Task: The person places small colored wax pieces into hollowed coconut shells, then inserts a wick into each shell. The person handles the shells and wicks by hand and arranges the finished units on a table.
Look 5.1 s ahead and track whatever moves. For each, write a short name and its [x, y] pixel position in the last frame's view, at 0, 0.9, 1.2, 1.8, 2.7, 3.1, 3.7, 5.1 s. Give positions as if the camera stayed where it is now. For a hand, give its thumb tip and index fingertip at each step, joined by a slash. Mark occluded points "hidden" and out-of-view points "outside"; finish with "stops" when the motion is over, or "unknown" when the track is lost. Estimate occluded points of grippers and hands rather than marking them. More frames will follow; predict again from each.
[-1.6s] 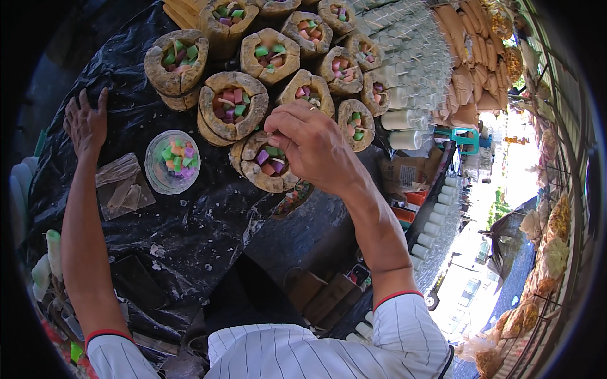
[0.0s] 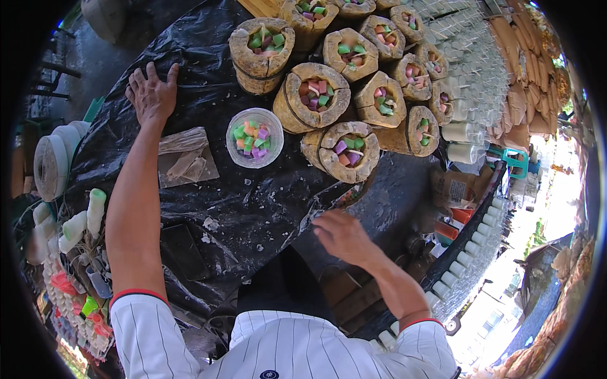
right hand: [317, 230]/[316, 222] [247, 192]/[250, 190] [247, 191]/[248, 188] [249, 204]/[249, 198] [342, 200]/[353, 200] [290, 217]/[293, 207] [279, 200]/[280, 193] [354, 175]/[362, 168]

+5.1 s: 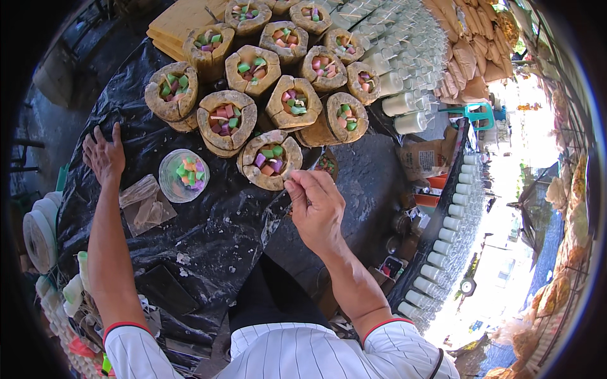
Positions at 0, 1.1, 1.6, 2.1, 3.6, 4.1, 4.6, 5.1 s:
metal scraper with cloth-wrapped handle: [147, 206] [147, 206] [147, 206] [147, 206] [206, 233] [238, 229] [332, 211] [325, 161]
left hand: [114, 126]/[92, 127] [116, 126]/[94, 127] [116, 125]/[94, 126] [119, 123]/[96, 125] [119, 124]/[97, 126] [115, 125]/[93, 127] [117, 124]/[94, 126] [94, 142]/[80, 140]
right hand: [290, 180]/[294, 172] [283, 145]/[283, 134] [284, 143]/[285, 132] [243, 249]/[250, 246] [222, 239]/[219, 220] [257, 238]/[259, 214] [334, 218]/[340, 185] [331, 154]/[338, 142]

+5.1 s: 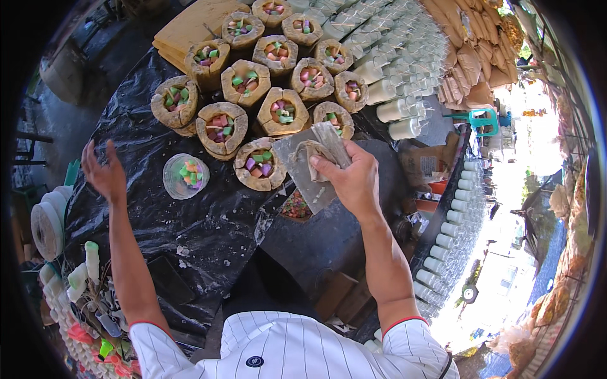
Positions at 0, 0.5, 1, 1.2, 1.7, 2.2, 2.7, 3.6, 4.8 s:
metal scraper with cloth-wrapped handle: [312, 165] [313, 160] [312, 165] [315, 163] [302, 157] [296, 155] [300, 155] [329, 208] [320, 171]
left hand: [104, 142]/[90, 139] [235, 186]/[253, 144] [237, 192]/[253, 147] [237, 193]/[255, 145] [231, 193]/[255, 142] [243, 182]/[250, 144] [239, 188]/[254, 145] [242, 228]/[242, 209] [274, 192]/[272, 175]
right hand: [317, 159]/[325, 147] [317, 153]/[326, 146] [314, 159]/[321, 148] [320, 154]/[328, 144] [305, 149]/[314, 138] [298, 150]/[306, 136] [301, 148]/[308, 136] [334, 212]/[339, 195] [305, 169]/[327, 146]

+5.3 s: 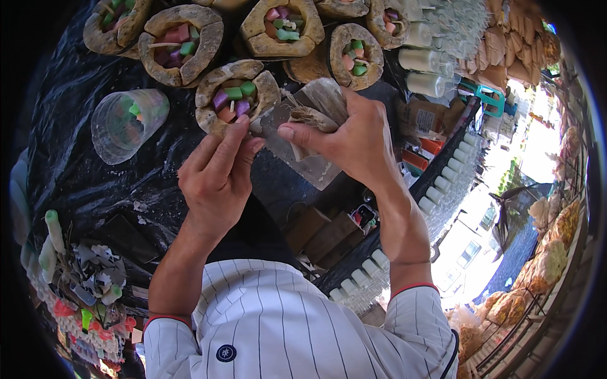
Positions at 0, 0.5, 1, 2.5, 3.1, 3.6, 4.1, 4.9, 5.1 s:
metal scraper with cloth-wrapped handle: [305, 131] [276, 173] [245, 180] [252, 176] [185, 145] [222, 156] [210, 165] stops
left hand: [254, 140]/[248, 117] [190, 163]/[188, 154] [204, 116]/[196, 100] [181, 178]/[161, 159] [187, 190]/[154, 180] [189, 193]/[176, 176] [177, 183]/[177, 175] [168, 188]/[172, 177] [72, 119]/[70, 112]
right hand: [282, 131]/[314, 109] [279, 179]/[303, 165] [249, 185]/[259, 172] [255, 173]/[265, 162] [199, 161]/[200, 142] [232, 163]/[234, 146] [214, 160]/[229, 129] [217, 180]/[210, 172] [238, 173]/[235, 159]

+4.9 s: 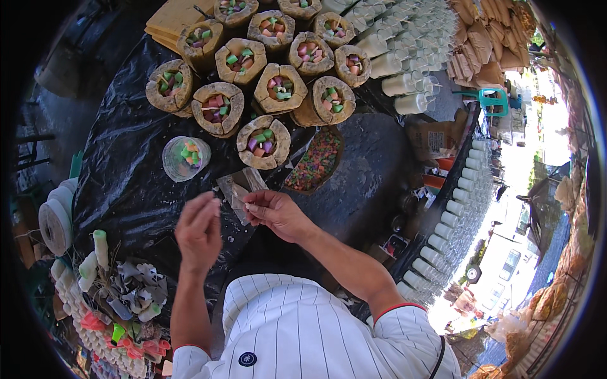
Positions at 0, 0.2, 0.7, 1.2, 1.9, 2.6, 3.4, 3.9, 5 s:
left hand: [212, 210]/[216, 201] [126, 158]/[123, 154] [131, 125]/[113, 126] unknown
right hand: [250, 205]/[244, 201] [265, 196]/[262, 187] [278, 164]/[278, 154] [266, 153]/[270, 145] [280, 148]/[281, 143] [284, 159]/[279, 151] [280, 157]/[274, 145] [278, 165]/[265, 152] [300, 114]/[301, 101]

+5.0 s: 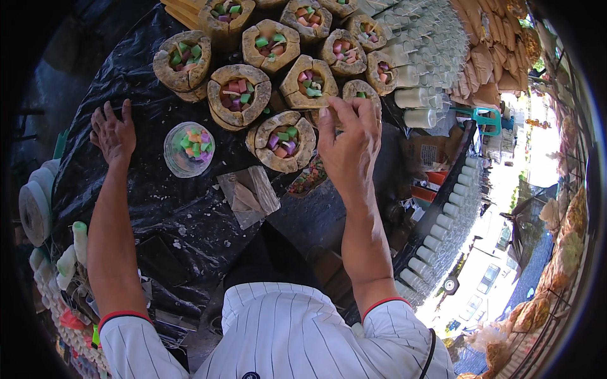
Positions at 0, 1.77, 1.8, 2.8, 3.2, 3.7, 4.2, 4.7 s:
right hand: [327, 115]/[330, 101] [324, 113]/[320, 95] [324, 114]/[320, 96] [316, 104]/[329, 89] [317, 85]/[319, 85] [326, 101]/[323, 74] [315, 95]/[325, 71] [313, 92]/[322, 72]

